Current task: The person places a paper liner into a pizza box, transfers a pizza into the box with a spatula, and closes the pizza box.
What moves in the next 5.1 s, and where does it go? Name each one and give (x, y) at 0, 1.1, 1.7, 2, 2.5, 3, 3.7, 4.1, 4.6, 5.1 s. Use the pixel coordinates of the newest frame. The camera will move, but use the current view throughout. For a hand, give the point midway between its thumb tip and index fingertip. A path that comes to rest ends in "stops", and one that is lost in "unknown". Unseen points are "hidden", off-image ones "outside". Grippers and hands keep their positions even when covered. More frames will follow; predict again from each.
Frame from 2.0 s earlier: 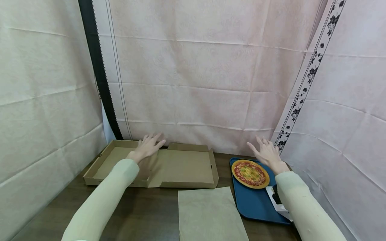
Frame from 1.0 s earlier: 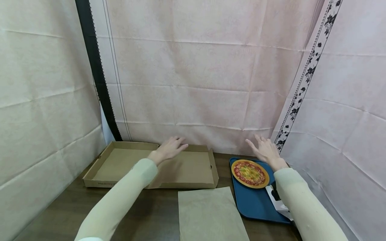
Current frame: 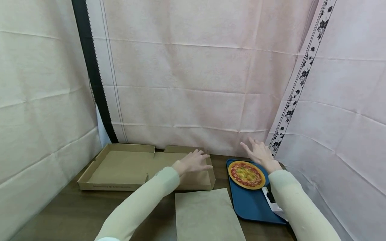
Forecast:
left hand: (210, 162) (220, 188) (219, 193) (219, 194) (218, 194) (219, 194) (217, 195) (218, 190) (218, 184) (218, 183)

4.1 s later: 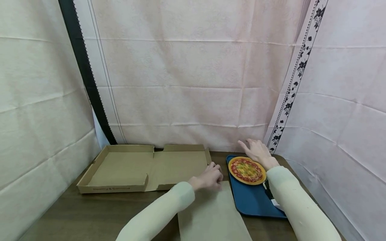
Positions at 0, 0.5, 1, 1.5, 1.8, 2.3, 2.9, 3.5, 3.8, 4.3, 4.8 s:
brown paper liner sheet: (212, 212) (211, 210) (210, 208) (206, 207) (204, 205) (199, 201) (194, 197) (188, 193) (186, 193) (184, 191) (177, 186)
left hand: (218, 187) (217, 182) (217, 180) (213, 176) (209, 173) (203, 167) (198, 163) (190, 159) (188, 159) (186, 158) (176, 153)

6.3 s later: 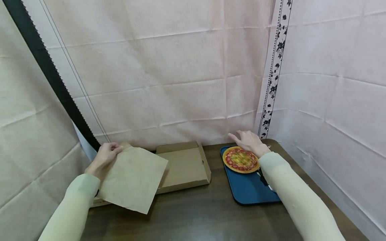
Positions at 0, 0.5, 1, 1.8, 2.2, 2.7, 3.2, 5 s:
brown paper liner sheet: (132, 177) (122, 176) (117, 174) (113, 171) (113, 170) (110, 172) (111, 172) (120, 178)
left hand: (120, 149) (110, 149) (103, 150) (96, 147) (95, 148) (91, 152) (93, 154) (116, 180)

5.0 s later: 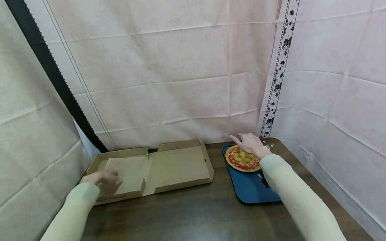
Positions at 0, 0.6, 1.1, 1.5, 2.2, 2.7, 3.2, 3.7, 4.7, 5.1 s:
left hand: (118, 178) (117, 176) (124, 154) (118, 149) (112, 154) (113, 154) stops
right hand: (233, 136) (234, 136) (234, 136) (234, 136) (243, 137) (247, 138) (250, 138) (254, 138) (266, 150) (271, 162)

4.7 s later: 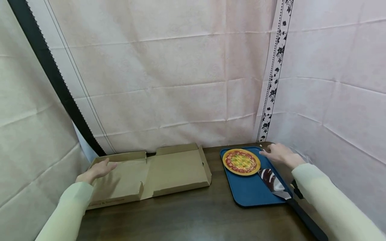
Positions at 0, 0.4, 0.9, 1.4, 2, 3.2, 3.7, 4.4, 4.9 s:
metal spatula with black handle: (286, 197) (286, 197) (286, 197) (286, 197) (287, 196) (288, 190) (291, 186) (290, 182) (290, 179)
right hand: (262, 153) (267, 165) (282, 188) (290, 205) (293, 211) (294, 199) (296, 197) (295, 194) (294, 191)

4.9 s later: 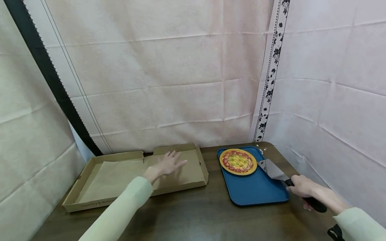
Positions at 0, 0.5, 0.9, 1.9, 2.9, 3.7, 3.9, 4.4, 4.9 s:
metal spatula with black handle: (285, 179) (283, 178) (282, 177) (280, 177) (280, 177) (280, 176) (280, 176) (279, 176) (275, 176)
left hand: (182, 157) (197, 163) (208, 169) unknown
right hand: (289, 191) (287, 190) (287, 189) (285, 189) (284, 189) stops

